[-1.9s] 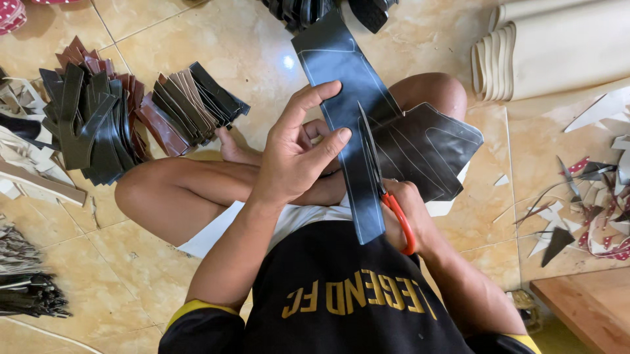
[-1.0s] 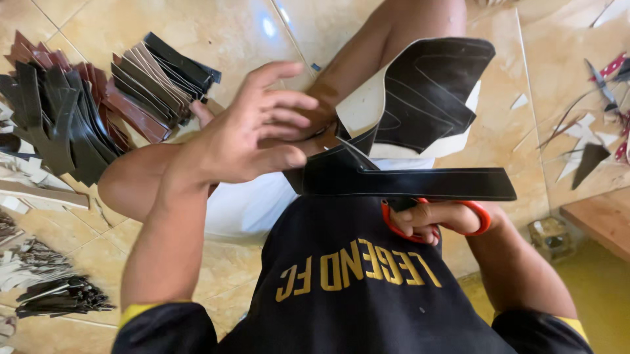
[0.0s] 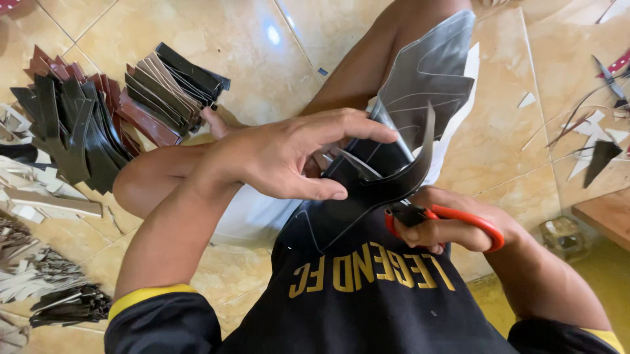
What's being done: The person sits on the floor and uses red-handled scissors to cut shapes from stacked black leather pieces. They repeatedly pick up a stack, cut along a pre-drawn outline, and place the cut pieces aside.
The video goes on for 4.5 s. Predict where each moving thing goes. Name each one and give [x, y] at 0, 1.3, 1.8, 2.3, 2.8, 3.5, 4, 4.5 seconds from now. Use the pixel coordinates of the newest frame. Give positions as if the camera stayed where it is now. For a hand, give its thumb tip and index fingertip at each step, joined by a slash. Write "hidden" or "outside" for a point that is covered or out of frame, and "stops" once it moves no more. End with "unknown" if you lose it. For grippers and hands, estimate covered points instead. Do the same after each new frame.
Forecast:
red-handled scissors: [406, 210] [433, 249] [463, 258] [455, 250] [384, 182] [360, 144] [386, 149] [427, 186]
black leather piece with forked outline: [354, 202] [393, 196] [452, 207] [441, 200] [383, 207] [365, 195] [417, 205] [432, 199]
black leather sheet with drawn outlines: [425, 88] [424, 61] [499, 70] [452, 77] [366, 74] [335, 66] [380, 89] [427, 92]
left hand: [340, 195]/[390, 134] [361, 143]/[360, 88] [435, 170]/[476, 49] [421, 161]/[456, 63] [345, 127]/[300, 39] [325, 122]/[296, 33] [332, 164]/[359, 71] [379, 159]/[411, 50]
right hand: [416, 240]/[422, 245] [411, 242]/[414, 245] [421, 224]/[421, 214] [400, 182]/[402, 176] [387, 227]/[389, 218] [351, 179]/[350, 165] [452, 204]/[444, 179] [434, 217]/[449, 215]

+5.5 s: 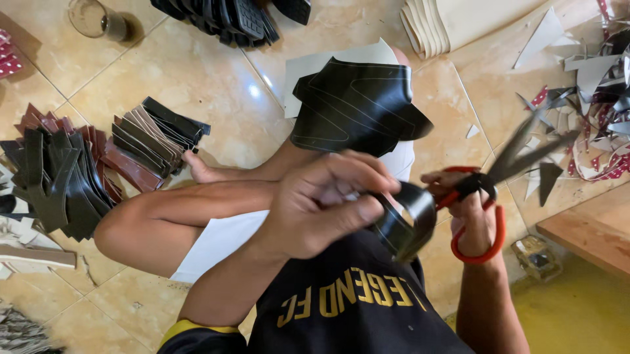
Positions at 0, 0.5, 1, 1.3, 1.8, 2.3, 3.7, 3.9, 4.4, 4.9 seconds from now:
red-handled scissors: [479, 185] [356, 107] [369, 130] [346, 186] [338, 181] [342, 190] [330, 181] [330, 178] [327, 139] [342, 146]
black leather piece with forked outline: [406, 218] [276, 146] [253, 115] [220, 106] [227, 104] [223, 110] [262, 187] [270, 191] [271, 191] [191, 140]
left hand: [366, 211]/[374, 188] [303, 201]/[288, 192] [290, 151]/[272, 127] [252, 148]/[224, 100] [275, 157]/[242, 109] [259, 145]/[241, 115] [272, 190]/[268, 173] [278, 200]/[278, 179] [275, 189]/[264, 163] [193, 171]/[177, 143]
right hand: [477, 198]/[445, 183] [315, 144]/[327, 134] [332, 163]/[335, 149] [331, 203]/[335, 205] [321, 196]/[332, 192] [321, 196]/[340, 210] [324, 197]/[335, 196] [324, 194]/[338, 195] [295, 174]/[302, 165] [322, 165]/[327, 167]

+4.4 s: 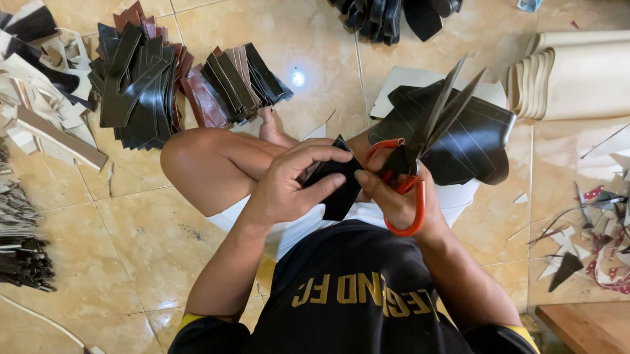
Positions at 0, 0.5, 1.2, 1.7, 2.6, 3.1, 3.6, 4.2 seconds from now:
red-handled scissors: [408, 157] [406, 168] [401, 147] [375, 186] [385, 181] [387, 185] [393, 180] [523, 157]
black leather piece with forked outline: [335, 182] [279, 99] [348, 109] [318, 77] [322, 82] [286, 84] [39, 119] hidden
left hand: [342, 182]/[346, 153] [268, 130]/[261, 95] [342, 136]/[331, 95] [331, 123]/[317, 89] [324, 130]/[324, 91] [293, 119]/[285, 89] [34, 100]/[14, 97] [308, 129]/[305, 107]
right hand: [362, 176]/[370, 170] [378, 176]/[379, 180] [357, 160]/[368, 149] [360, 198]/[365, 198] [371, 195]/[386, 202] [375, 193]/[383, 193] [379, 186]/[388, 187] [501, 161]/[536, 156]

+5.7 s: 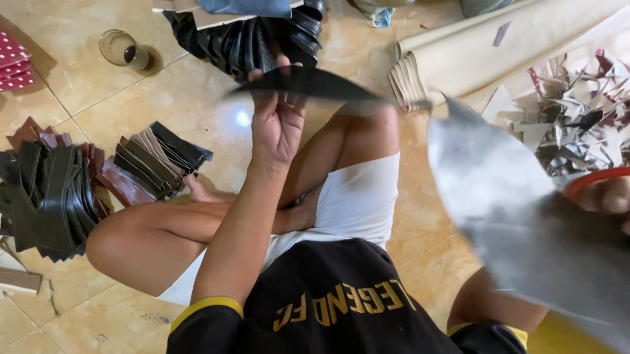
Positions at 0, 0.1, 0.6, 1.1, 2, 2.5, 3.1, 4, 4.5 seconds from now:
red-handled scissors: hidden [589, 192] [503, 214] [384, 249] [368, 226] [356, 236] [364, 194] [337, 204] [341, 203]
black leather sheet with drawn outlines: hidden [484, 213] [384, 157] stops
tapered black leather panel with V outline: [300, 86] [300, 122] [306, 170] [297, 147] [296, 169] [282, 173] [249, 125] [225, 124] [227, 126]
left hand: [264, 86]/[263, 69] [255, 90]/[257, 74] [232, 161]/[280, 150] [316, 178]/[315, 164] [314, 199]/[322, 188] [291, 197]/[294, 185] [280, 173]/[248, 125] [264, 166]/[230, 121] [266, 169]/[230, 119]

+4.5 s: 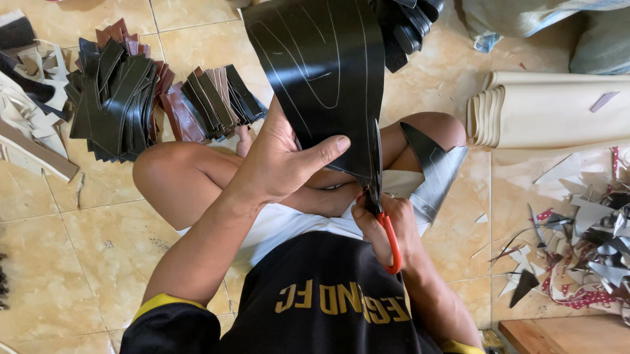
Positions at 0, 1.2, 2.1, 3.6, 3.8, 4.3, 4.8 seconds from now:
red-handled scissors: [377, 202] [384, 201] [401, 200] [354, 226] stops
tapered black leather panel with V outline: [323, 84] [338, 104] [366, 131] [282, 154] [270, 144] [269, 130] [267, 127]
left hand: [345, 142]/[328, 78] [346, 146]/[333, 86] [359, 150]/[360, 107] [281, 164]/[292, 153] [277, 162]/[286, 152] [286, 165]/[292, 158] [291, 165]/[297, 159]
right hand: [359, 209]/[361, 214] [369, 208]/[371, 212] [367, 179]/[373, 174] [396, 192]/[397, 175] [402, 158]/[391, 149] [395, 167]/[390, 151] [383, 163]/[379, 149]

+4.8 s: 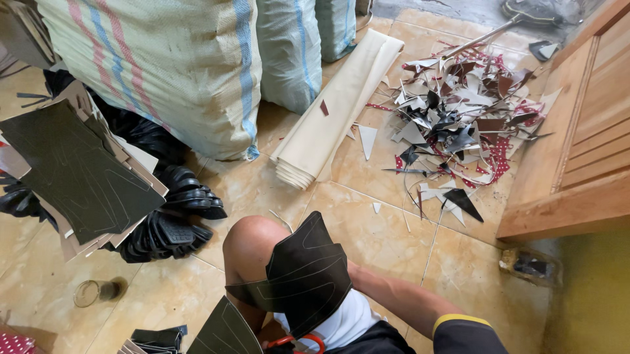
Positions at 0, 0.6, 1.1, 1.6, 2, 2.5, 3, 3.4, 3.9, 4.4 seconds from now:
red-handled scissors: [290, 344] [290, 344] [290, 344] [306, 291] [287, 279] [244, 269] [264, 305] [250, 304] [248, 317] [252, 318]
tapered black leather panel with V outline: [226, 332] [225, 332] [260, 336] [260, 305] [230, 318] [194, 326] [160, 310] [175, 297] [182, 283] [183, 286]
left hand: [264, 335]/[269, 325] [256, 333]/[262, 322] [254, 330]/[256, 317] [248, 304]/[251, 295] [229, 327]/[235, 309] [229, 337]/[220, 304] [206, 305]/[188, 300] [207, 304]/[190, 297] [209, 311]/[191, 287] [210, 317]/[192, 289]
right hand: [310, 265]/[300, 260] [321, 247]/[313, 244] [379, 237]/[382, 223] [298, 304]/[286, 288] [296, 284]/[294, 270] [251, 292]/[258, 279] [273, 317]/[275, 307] [258, 312]/[269, 312] [260, 328]/[265, 315] [262, 329]/[271, 324]

